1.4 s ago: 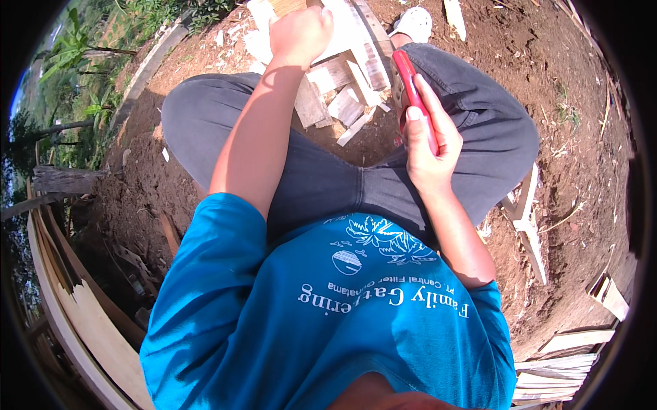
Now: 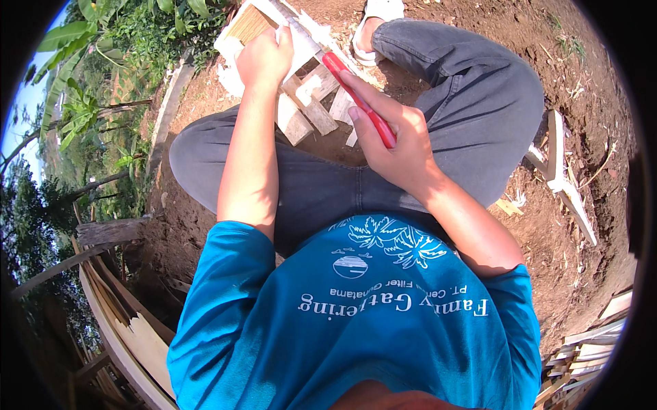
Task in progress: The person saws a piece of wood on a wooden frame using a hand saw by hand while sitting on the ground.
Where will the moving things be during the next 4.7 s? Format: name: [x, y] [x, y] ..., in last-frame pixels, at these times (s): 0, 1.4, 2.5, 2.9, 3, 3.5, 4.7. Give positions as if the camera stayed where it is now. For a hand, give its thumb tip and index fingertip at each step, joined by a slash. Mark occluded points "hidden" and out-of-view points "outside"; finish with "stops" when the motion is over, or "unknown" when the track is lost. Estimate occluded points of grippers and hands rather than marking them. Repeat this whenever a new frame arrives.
hand saw with red handle: [328, 59] [374, 70] [332, 69] [328, 83] [333, 82] [330, 57] [323, 73]
right hand: [359, 116]/[346, 75] [406, 125]/[401, 93] [361, 119]/[353, 89] [358, 137]/[355, 95] [360, 139]/[356, 97] [354, 111]/[354, 72] [351, 121]/[343, 84]

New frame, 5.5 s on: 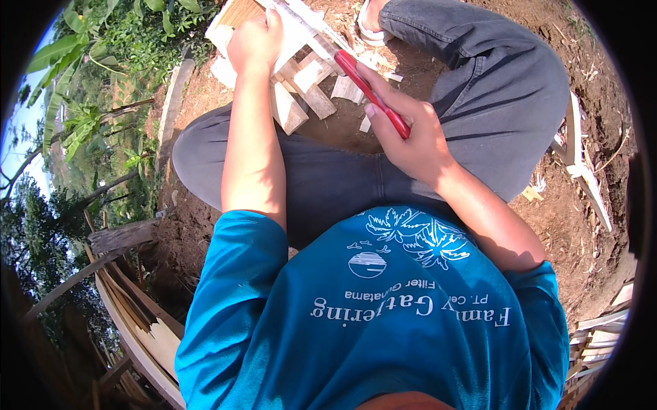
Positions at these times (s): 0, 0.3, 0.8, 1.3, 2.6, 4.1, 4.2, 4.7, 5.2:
hand saw with red handle: [341, 56] [350, 65] [351, 60] [358, 58] [370, 62] [362, 47] [374, 58] [314, 13] [312, 12]
left hand: [275, 11]/[272, 28] [269, 13]/[266, 30] [272, 7]/[265, 21] [285, 7]/[282, 23] [298, 14]/[290, 18] [305, 11]/[296, 11] [305, 12]/[295, 11] [304, 15]/[295, 12] [298, 14]/[290, 16]
right hand: [370, 102]/[361, 60] [375, 109]/[367, 66] [378, 115]/[372, 72] [383, 115]/[379, 71] [398, 105]/[396, 61] [388, 94]/[386, 52] [397, 110]/[398, 67] [340, 48]/[332, 10] [330, 41]/[321, 6]

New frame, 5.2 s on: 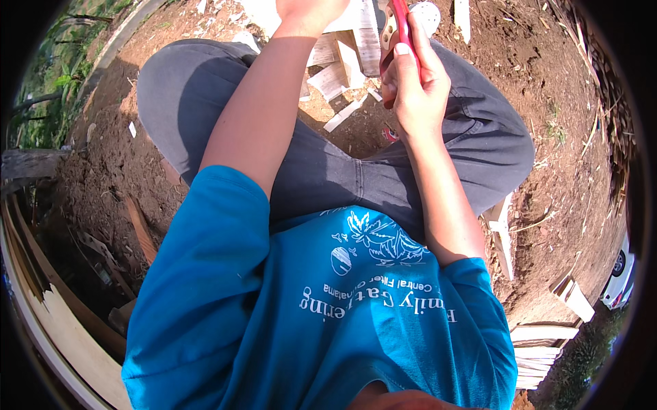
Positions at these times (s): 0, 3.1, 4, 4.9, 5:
hand saw with red handle: [395, 14] [405, 11] [390, 24] [404, 26] [399, 20]
right hand: [393, 46]/[403, 15] [405, 60]/[417, 26] [392, 39]/[395, 6] [406, 71]/[417, 36] [400, 65]/[408, 31]

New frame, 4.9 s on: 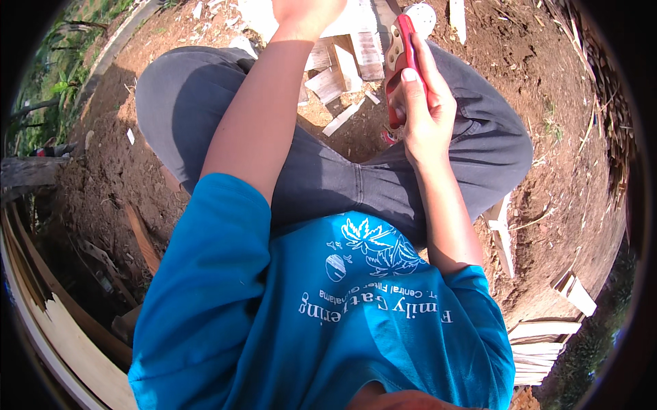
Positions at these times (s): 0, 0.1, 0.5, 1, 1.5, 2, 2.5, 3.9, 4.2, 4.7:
hand saw with red handle: [399, 29] [393, 23] [399, 72] [415, 88] [400, 57] [398, 25] [406, 67] [411, 77] [410, 70] [410, 56]
left hand: [349, 4]/[339, 4] [348, 4]/[339, 1] [346, 1]/outside outside outside outside outside outside outside outside
right hand: [403, 74]/[412, 38] [396, 68]/[403, 34] [401, 122]/[409, 84] [413, 139]/[417, 103] [404, 106]/[403, 70] [397, 90]/[398, 50] [406, 124]/[412, 82] [411, 119]/[413, 85] [414, 117]/[418, 86] [423, 102]/[431, 63]

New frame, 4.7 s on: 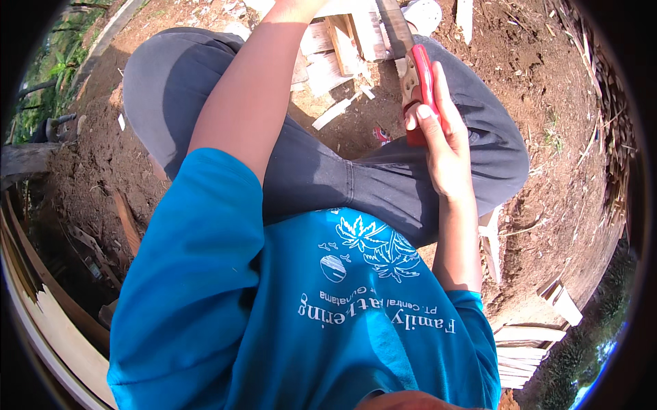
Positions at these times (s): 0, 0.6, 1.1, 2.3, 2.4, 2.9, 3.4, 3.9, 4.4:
hand saw with red handle: [411, 56] [412, 89] [411, 74] [409, 61] [416, 55] [404, 43] [410, 77] [397, 80] [480, 84]
right hand: [420, 107]/[432, 66] [420, 122]/[431, 91] [414, 111]/[424, 84] [409, 97]/[421, 69] [418, 91]/[426, 63] [410, 84]/[414, 54] [411, 113]/[424, 77] [401, 120]/[405, 89] [487, 122]/[491, 87]

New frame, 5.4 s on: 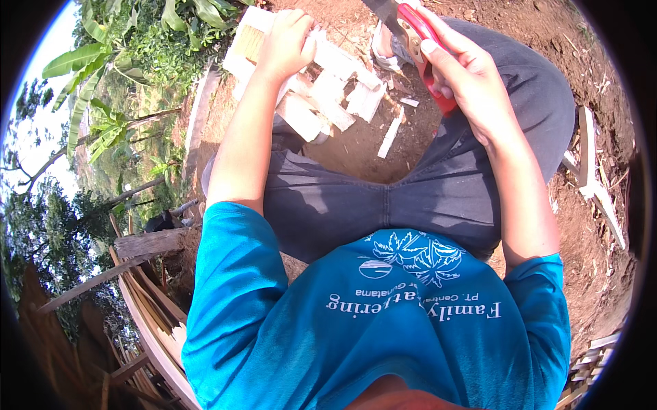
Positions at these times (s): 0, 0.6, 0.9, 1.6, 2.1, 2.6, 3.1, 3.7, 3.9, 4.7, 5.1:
hand saw with red handle: [400, 18] [354, 58] [366, 65] [377, 64] [373, 48] [388, 59] [386, 62] [396, 68] [366, 47] [387, 59] [378, 64]
left hand: [309, 37]/[312, 25] [274, 39]/[266, 44] [280, 38]/[279, 49] [291, 42]/[295, 41] [289, 38]/[295, 36] [287, 38]/[292, 38] [286, 37]/[290, 38] [285, 39]/[289, 41] [284, 35]/[288, 37] [281, 40]/[284, 44] [279, 47]/[282, 51]
right hand: [423, 40]/[410, 17] [388, 87]/[369, 58] [397, 98]/[385, 67] [401, 86]/[386, 57] [399, 74]/[389, 49] [414, 85]/[405, 58] [413, 88]/[404, 61] [418, 94]/[408, 68] [390, 69]/[378, 48] [413, 85]/[403, 61] [406, 89]/[395, 65]

